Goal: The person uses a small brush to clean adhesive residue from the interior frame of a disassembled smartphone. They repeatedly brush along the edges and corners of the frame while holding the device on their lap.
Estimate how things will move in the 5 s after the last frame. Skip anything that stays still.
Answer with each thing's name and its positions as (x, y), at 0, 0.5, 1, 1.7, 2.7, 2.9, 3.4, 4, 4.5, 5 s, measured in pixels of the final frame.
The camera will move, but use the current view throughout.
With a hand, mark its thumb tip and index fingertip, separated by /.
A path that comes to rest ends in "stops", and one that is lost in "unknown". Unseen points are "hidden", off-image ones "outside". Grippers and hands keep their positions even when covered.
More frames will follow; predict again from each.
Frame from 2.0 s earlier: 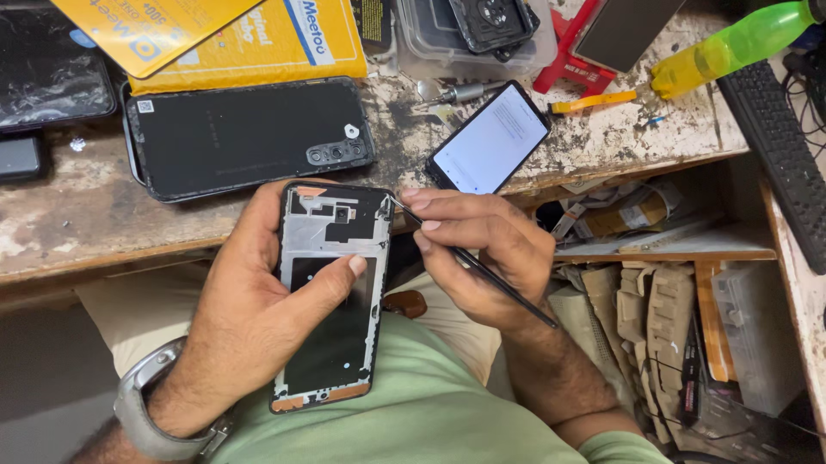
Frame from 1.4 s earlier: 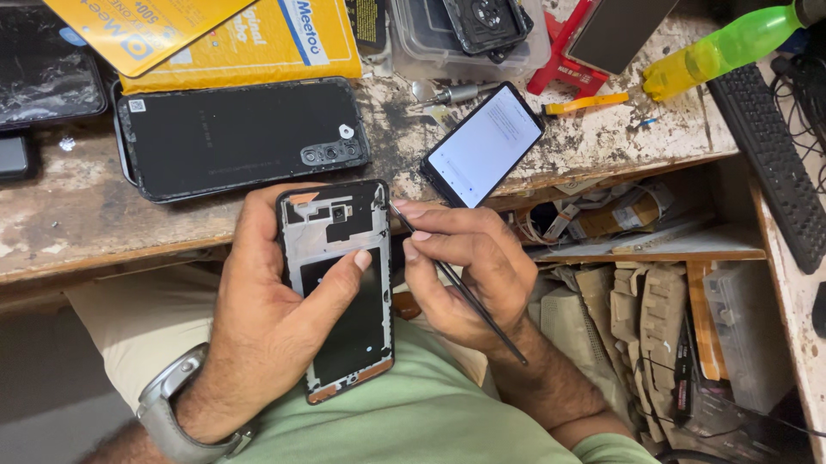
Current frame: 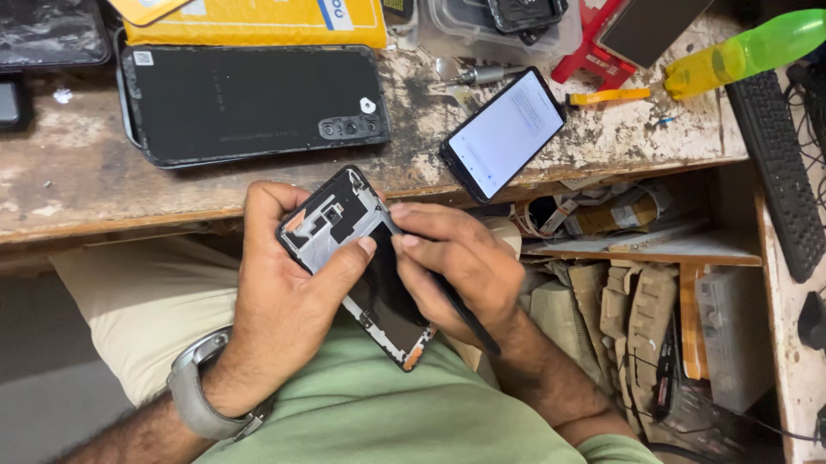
disassembled smartphone frame: (360, 268) (359, 269) (354, 268) (357, 273) (362, 289) (359, 290) (357, 290) (353, 277) (349, 278) (338, 293)
thin black tweezers: (440, 281) (436, 274) (443, 285) (446, 277) (450, 264) (461, 255) (476, 239) (412, 265) (482, 232) (543, 289)
left hand: (363, 244)/(317, 211) (363, 246)/(314, 208) (357, 251)/(311, 214) (360, 256)/(314, 214) (362, 269)/(317, 226) (361, 268)/(318, 223) (361, 271)/(320, 226) (361, 262)/(324, 217) (361, 256)/(322, 213) (347, 259)/(320, 216)
right hand: (393, 242)/(410, 239) (391, 242)/(405, 235) (391, 243)/(410, 240) (395, 238)/(420, 239) (391, 231)/(419, 230) (412, 234)/(441, 227) (402, 208)/(400, 183) (392, 213)/(405, 191) (428, 196)/(434, 197) (493, 243)/(500, 235)

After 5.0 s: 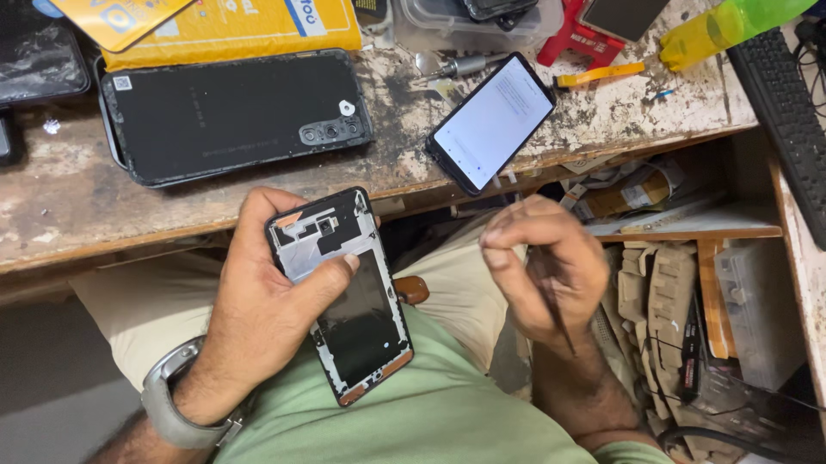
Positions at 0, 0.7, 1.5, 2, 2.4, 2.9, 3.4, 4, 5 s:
disassembled smartphone frame: (341, 296) (340, 310) (348, 303) (346, 302) (346, 300) (344, 301) (354, 313) (364, 311) (365, 307)
thin black tweezers: (543, 277) (451, 249) (423, 252) (425, 236) (429, 227) (426, 227) (442, 225) (422, 235) (467, 225)
left hand: (346, 263)/(316, 222) (333, 263)/(314, 227) (337, 257)/(314, 228) (333, 258)/(310, 231) (334, 256)/(311, 228) (334, 255)/(310, 228) (362, 275)/(334, 240) (375, 267)/(344, 233) (370, 264)/(348, 230)
right hand: (489, 235)/(496, 226) (409, 236)/(417, 217) (376, 233)/(370, 218) (378, 229)/(369, 214) (380, 221)/(371, 208) (378, 224)/(370, 212) (379, 217)/(385, 198) (405, 222)/(403, 199) (411, 206)/(409, 195)

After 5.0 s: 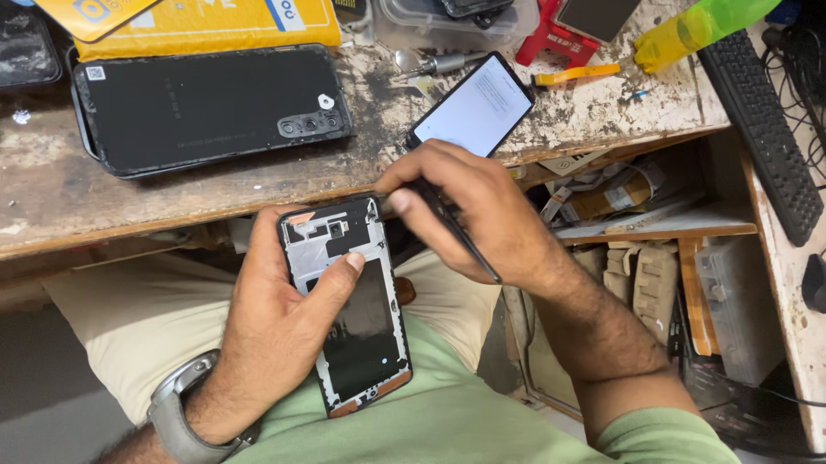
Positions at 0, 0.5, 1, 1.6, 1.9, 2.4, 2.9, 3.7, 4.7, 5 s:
disassembled smartphone frame: (348, 304) (345, 310) (346, 308) (331, 298) (333, 297) (333, 297) (331, 296) (319, 299) (325, 313) (325, 313)
thin black tweezers: (449, 219) (400, 226) (443, 217) (444, 222) (443, 220) (429, 234) (425, 228) (415, 220) (435, 225) (439, 236)
left hand: (353, 260)/(331, 227) (356, 267)/(331, 228) (356, 262)/(334, 223) (329, 247)/(325, 216) (330, 245)/(322, 214) (330, 247)/(321, 217) (330, 247)/(316, 219) (320, 249)/(307, 219) (333, 268)/(321, 230) (333, 266)/(321, 229)
right hand: (393, 201)/(391, 190) (390, 226)/(377, 199) (400, 204)/(407, 194) (408, 216)/(410, 192) (404, 219)/(400, 196) (397, 226)/(392, 212) (389, 225)/(382, 208) (376, 216)/(371, 203) (410, 232)/(409, 223) (407, 245)/(406, 238)

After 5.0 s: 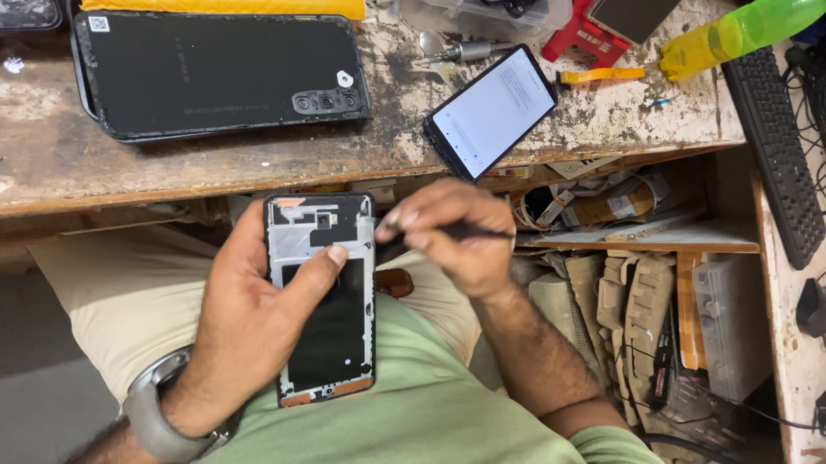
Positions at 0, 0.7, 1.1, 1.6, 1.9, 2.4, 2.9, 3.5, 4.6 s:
disassembled smartphone frame: (323, 300) (316, 297) (330, 310) (304, 296) (316, 281) (323, 284) (324, 286) (327, 286) (333, 283)
thin black tweezers: (447, 231) (455, 229) (443, 237) (434, 247) (446, 231) (436, 227) (430, 223) (421, 221) (399, 219)
left hand: (334, 253)/(324, 213) (326, 248)/(316, 208) (345, 264)/(359, 199) (318, 249)/(315, 174) (325, 231)/(328, 205) (328, 234)/(332, 213) (333, 237)/(334, 215) (338, 234)/(338, 212) (344, 231)/(344, 206)
right hand: (412, 237)/(413, 230) (422, 228)/(438, 214) (409, 227)/(429, 209) (400, 243)/(416, 227) (402, 219)/(408, 204) (388, 218)/(386, 207) (383, 214)/(383, 201) (370, 211)/(370, 199) (351, 213)/(350, 201)

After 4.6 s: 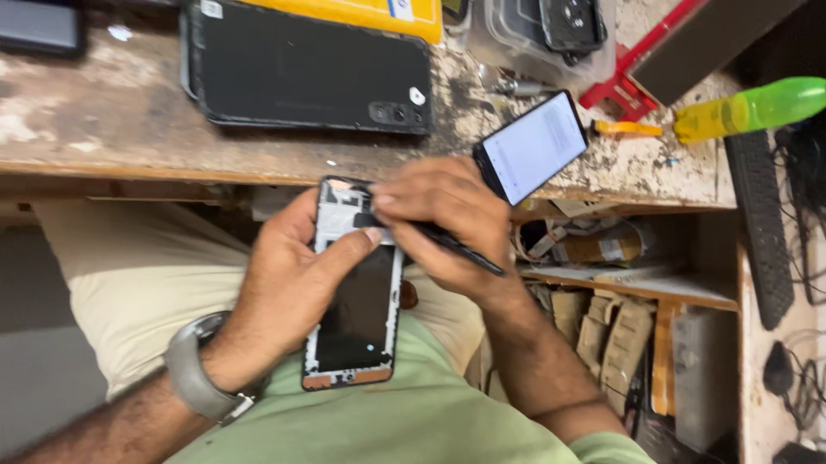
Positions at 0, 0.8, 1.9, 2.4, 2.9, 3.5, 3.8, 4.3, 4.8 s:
disassembled smartphone frame: (354, 284) (351, 284) (353, 285) (355, 289) (316, 261) (291, 303) (277, 294) (255, 242) (261, 242)
thin black tweezers: (431, 231) (415, 232) (422, 188) (446, 193) (474, 194) (462, 198) (452, 202) (459, 216) (406, 185)
left hand: (372, 235)/(374, 211) (364, 235)/(370, 212) (366, 238)/(367, 216) (370, 242)/(372, 219) (379, 245)/(395, 98) (322, 286)/(298, 197) (337, 296)/(322, 197) (312, 265)/(302, 172) (325, 261)/(335, 227)
right hand: (384, 219)/(389, 207) (379, 229)/(376, 209) (370, 204)/(370, 192) (393, 202)/(397, 188) (402, 174)/(415, 154) (402, 179)/(432, 169) (394, 182)/(421, 172) (408, 183)/(419, 174) (395, 202)/(398, 188)

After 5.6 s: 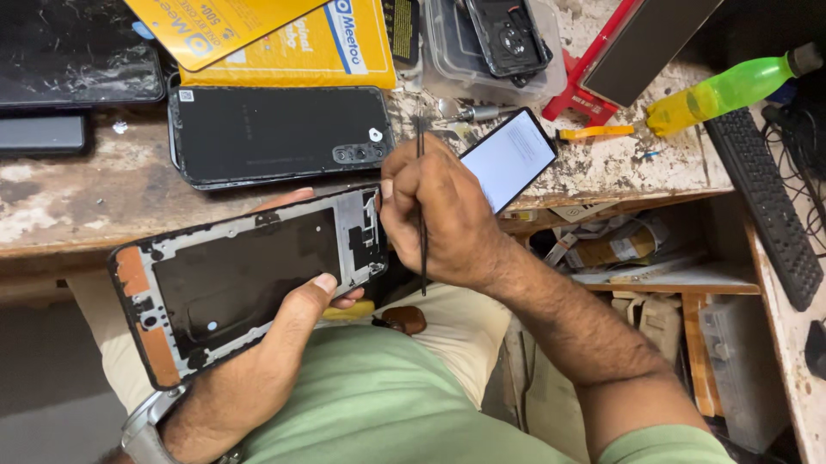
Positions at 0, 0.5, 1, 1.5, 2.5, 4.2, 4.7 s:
disassembled smartphone frame: (252, 277) (258, 280) (248, 279) (235, 272) (247, 297) (260, 241) (248, 280)
thin black tweezers: (422, 206) (429, 214) (451, 231) (488, 269) (393, 243) (457, 198) (420, 282)
left hand: (323, 283)/(343, 273) (325, 283)/(329, 254) (322, 283)/(347, 280) (304, 283)/(332, 276) (313, 298)/(340, 299) (284, 268)/(276, 237) (303, 282)/(310, 266)
right hand: (390, 191)/(404, 191) (386, 190)/(410, 204) (399, 206)/(435, 221) (446, 248)/(471, 269) (380, 245)/(384, 232) (443, 172)/(437, 163) (382, 257)/(386, 240)

